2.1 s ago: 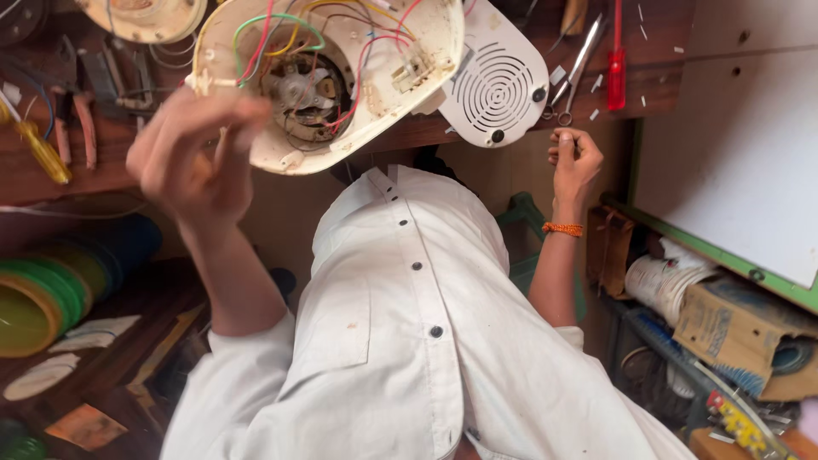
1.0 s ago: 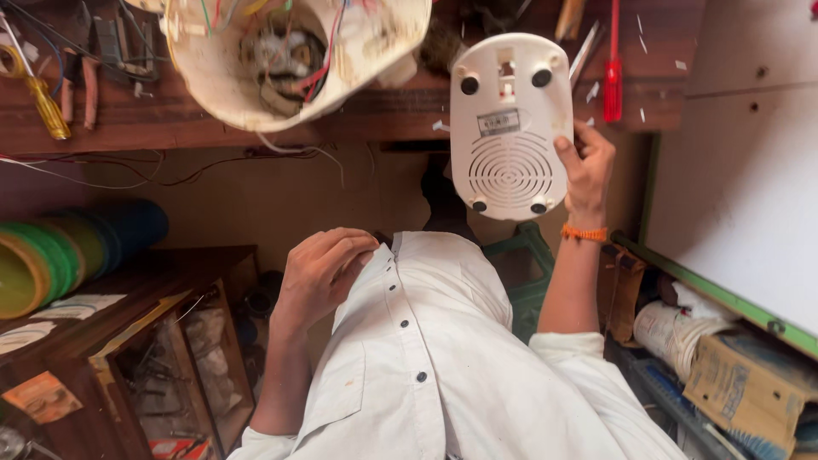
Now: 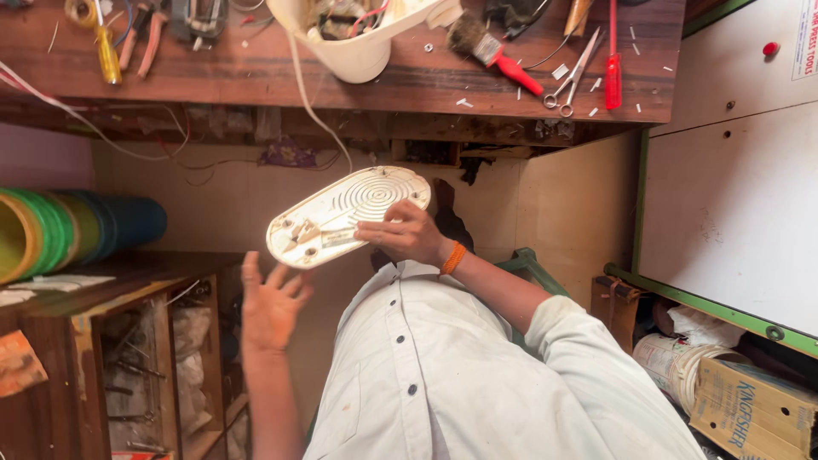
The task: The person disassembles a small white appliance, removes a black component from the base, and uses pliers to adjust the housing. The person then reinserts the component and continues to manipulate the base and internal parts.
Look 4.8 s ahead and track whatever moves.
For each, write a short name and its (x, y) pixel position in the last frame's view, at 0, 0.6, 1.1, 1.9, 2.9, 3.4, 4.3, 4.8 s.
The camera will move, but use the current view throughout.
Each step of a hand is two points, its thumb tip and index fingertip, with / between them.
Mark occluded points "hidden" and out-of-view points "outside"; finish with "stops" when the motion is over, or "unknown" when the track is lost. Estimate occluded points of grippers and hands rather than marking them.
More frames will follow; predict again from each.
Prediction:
white vented plastic base plate: (348, 215) (311, 195) (283, 197) (298, 200) (282, 180) (274, 193) (293, 188) (297, 194)
small black switch component: hidden hidden (550, 12) (301, 159) (260, 220) (249, 238) (284, 218) (287, 247)
left hand: (245, 268)/(258, 247) (289, 233)/(256, 225) (268, 244)/(248, 236) (257, 236)/(256, 214) (243, 244)/(240, 225) (258, 254)/(254, 228) (281, 234)/(268, 210) (290, 257)/(279, 230)
right hand: (370, 237)/(354, 234) (500, 2)/outside outside (304, 174)/(285, 140) (333, 82)/(335, 53) (337, 123)/(332, 88) (354, 112)/(338, 98) (356, 106)/(346, 81)

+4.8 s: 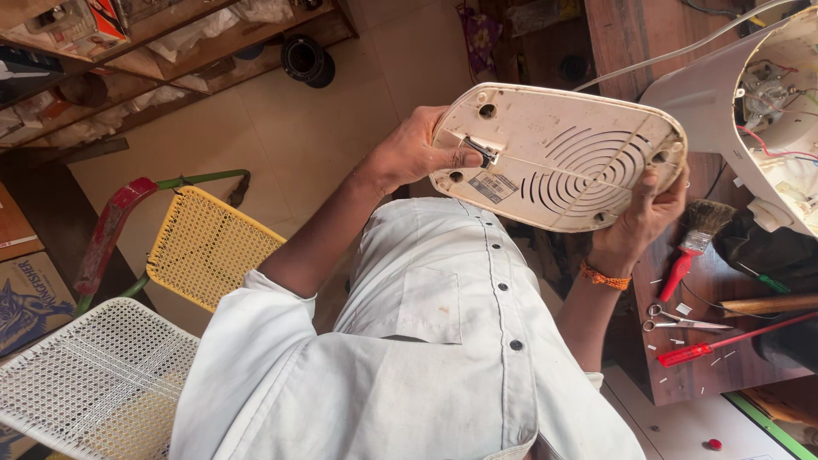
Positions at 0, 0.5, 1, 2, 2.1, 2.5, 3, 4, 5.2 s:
white vented plastic base plate: (560, 156) (582, 144) (574, 147) (590, 161) (590, 160) (597, 169) (599, 172) (550, 111) (557, 138)
small black switch component: (479, 149) (485, 142) (499, 156) (519, 166) (522, 164) (507, 169) (500, 172) (484, 79) (502, 121)
left hand: (479, 162)/(486, 129) (488, 155)/(485, 126) (490, 172)/(498, 144) (520, 176)/(513, 142) (522, 176)/(512, 144) (506, 183)/(512, 140) (496, 184)/(506, 156) (524, 116)/outside (503, 121)/(512, 92)
right hand: (651, 176)/(662, 150) (694, 169)/(730, 136) (669, 157)/(683, 122) (698, 170)/(691, 143) (701, 171)/(692, 141) (726, 202)/(735, 160) (750, 215)/(733, 164) (593, 176)/(608, 139) (675, 146)/(672, 138)

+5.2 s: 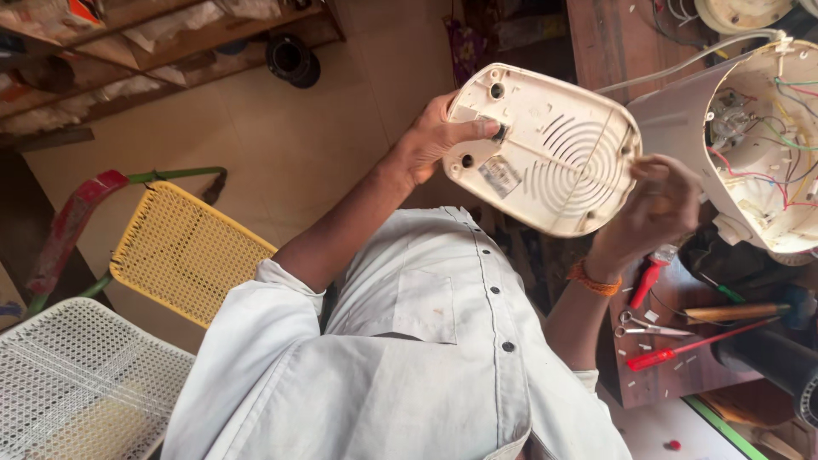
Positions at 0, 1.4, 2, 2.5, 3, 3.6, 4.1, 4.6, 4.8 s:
white vented plastic base plate: (543, 149) (687, 201) (660, 197) (607, 176) (617, 177) (641, 169) (650, 163) stops
small black switch component: (492, 130) (550, 227) (544, 229) (522, 210) (526, 214) (521, 211) (515, 218) (528, 208) (524, 204)
left hand: (494, 131)/(501, 104) (556, 247)/(568, 182) (539, 241)/(550, 197) (516, 213)/(525, 167) (523, 228)/(516, 177) (517, 232)/(523, 166) (517, 237)/(528, 193) (525, 219)/(538, 193) (511, 211)/(522, 193)
right hand: (650, 163)/(647, 155) (673, 231)/(672, 187) (649, 234)/(653, 196) (628, 205)/(631, 171) (638, 209)/(631, 176) (644, 209)/(649, 170) (662, 221)/(662, 165) (669, 214)/(668, 167) (656, 209)/(658, 165)

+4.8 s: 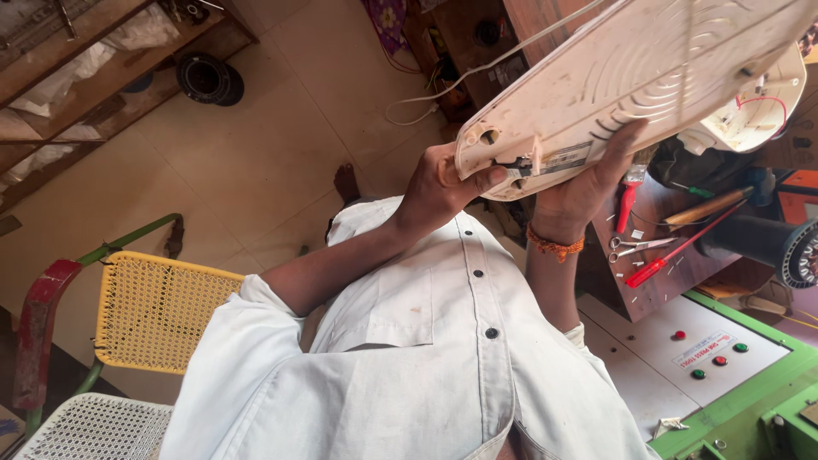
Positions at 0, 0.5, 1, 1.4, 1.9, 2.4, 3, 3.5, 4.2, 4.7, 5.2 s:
white vented plastic base plate: (626, 87) (639, 93) (639, 117) (635, 117) (606, 73) (524, 50) (473, 33) (471, 30) (472, 35) (480, 31) (492, 39)
small black switch component: (515, 165) (520, 173) (502, 187) (504, 189) (510, 119) (477, 120) (455, 112) (472, 120) (486, 108) (493, 113) (501, 117)
left hand: (506, 176)/(508, 154) (511, 182)/(514, 153) (504, 202)/(504, 153) (505, 201)/(507, 171) (501, 174)/(487, 107) (471, 138)/(467, 99) (467, 140)/(459, 102) (469, 149)/(468, 117) (477, 136)/(483, 112) (485, 137)/(489, 112) (496, 151)/(493, 112)
right hand: (639, 133)/(628, 89) (656, 144)/(647, 92) (655, 177)/(662, 141) (662, 176)/(658, 138) (639, 103)/(630, 72) (573, 62)/(542, 39) (546, 103)/(542, 94) (480, 122)/(493, 102) (490, 122)/(503, 108) (495, 133)/(510, 111) (492, 146)/(503, 123)

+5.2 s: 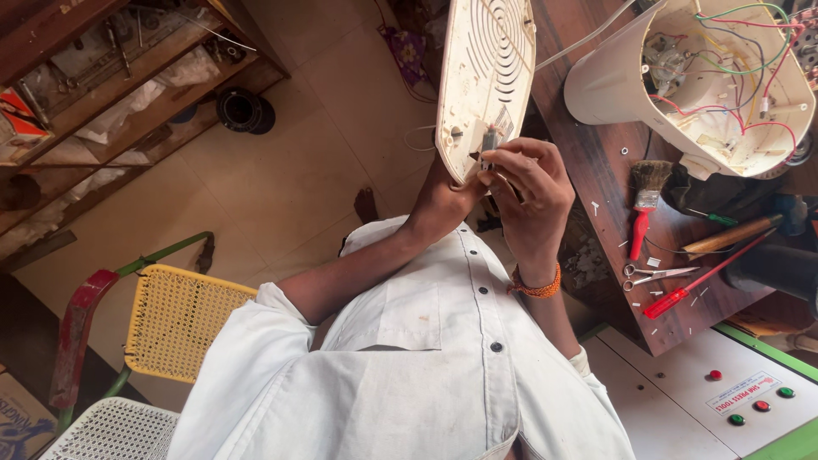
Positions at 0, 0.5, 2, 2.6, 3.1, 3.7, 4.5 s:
white vented plastic base plate: (486, 74) (521, 86) (583, 66) (633, 100) (554, 121) (525, 111) (529, 79)
small black switch component: (489, 144) (552, 172) (513, 157) (515, 172) (488, 151) (480, 167) (510, 160)
left hand: (491, 176)/(489, 140) (509, 196)/(508, 160) (507, 181)/(509, 149) (495, 178)/(507, 151) (469, 157)/(476, 153) (402, 145)/(377, 108) (494, 177)/(478, 155)
right hand: (483, 171)/(490, 150) (556, 180)/(574, 164) (524, 155)/(549, 140) (685, 196)/(666, 144) (567, 147)/(541, 130) (552, 132)/(519, 119) (526, 171)/(538, 118)

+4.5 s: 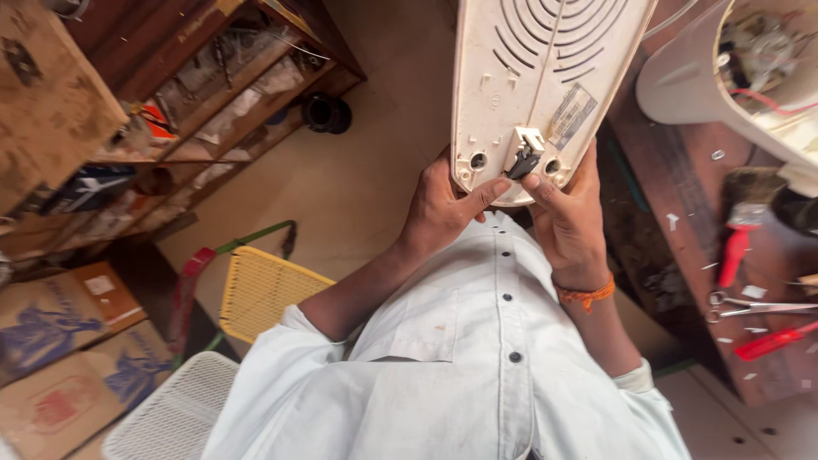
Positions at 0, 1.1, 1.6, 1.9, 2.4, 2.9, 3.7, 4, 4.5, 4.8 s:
white vented plastic base plate: (543, 74) (565, 47) (585, 36) (585, 40) (518, 46) (518, 59) (583, 64) (607, 62) (607, 64) (614, 70)
small black switch component: (523, 164) (558, 149) (559, 150) (567, 151) (520, 140) (491, 148) (529, 147) (545, 149) (576, 158) (564, 158)
left hand: (505, 181)/(493, 157) (543, 183)/(527, 157) (538, 173)/(519, 116) (546, 183)/(536, 141) (488, 173)/(471, 105) (488, 167)/(492, 124) (520, 151)/(540, 114) (533, 160)/(559, 129) (556, 167)/(592, 164) (556, 167)/(579, 111)
right hand: (529, 177)/(560, 116) (564, 152)/(608, 85) (554, 161)/(617, 86) (563, 163)/(627, 97) (519, 142)/(611, 72) (487, 162)/(599, 106) (521, 160)/(638, 118) (531, 167)/(658, 118) (573, 183)/(616, 135) (568, 176)/(616, 143)

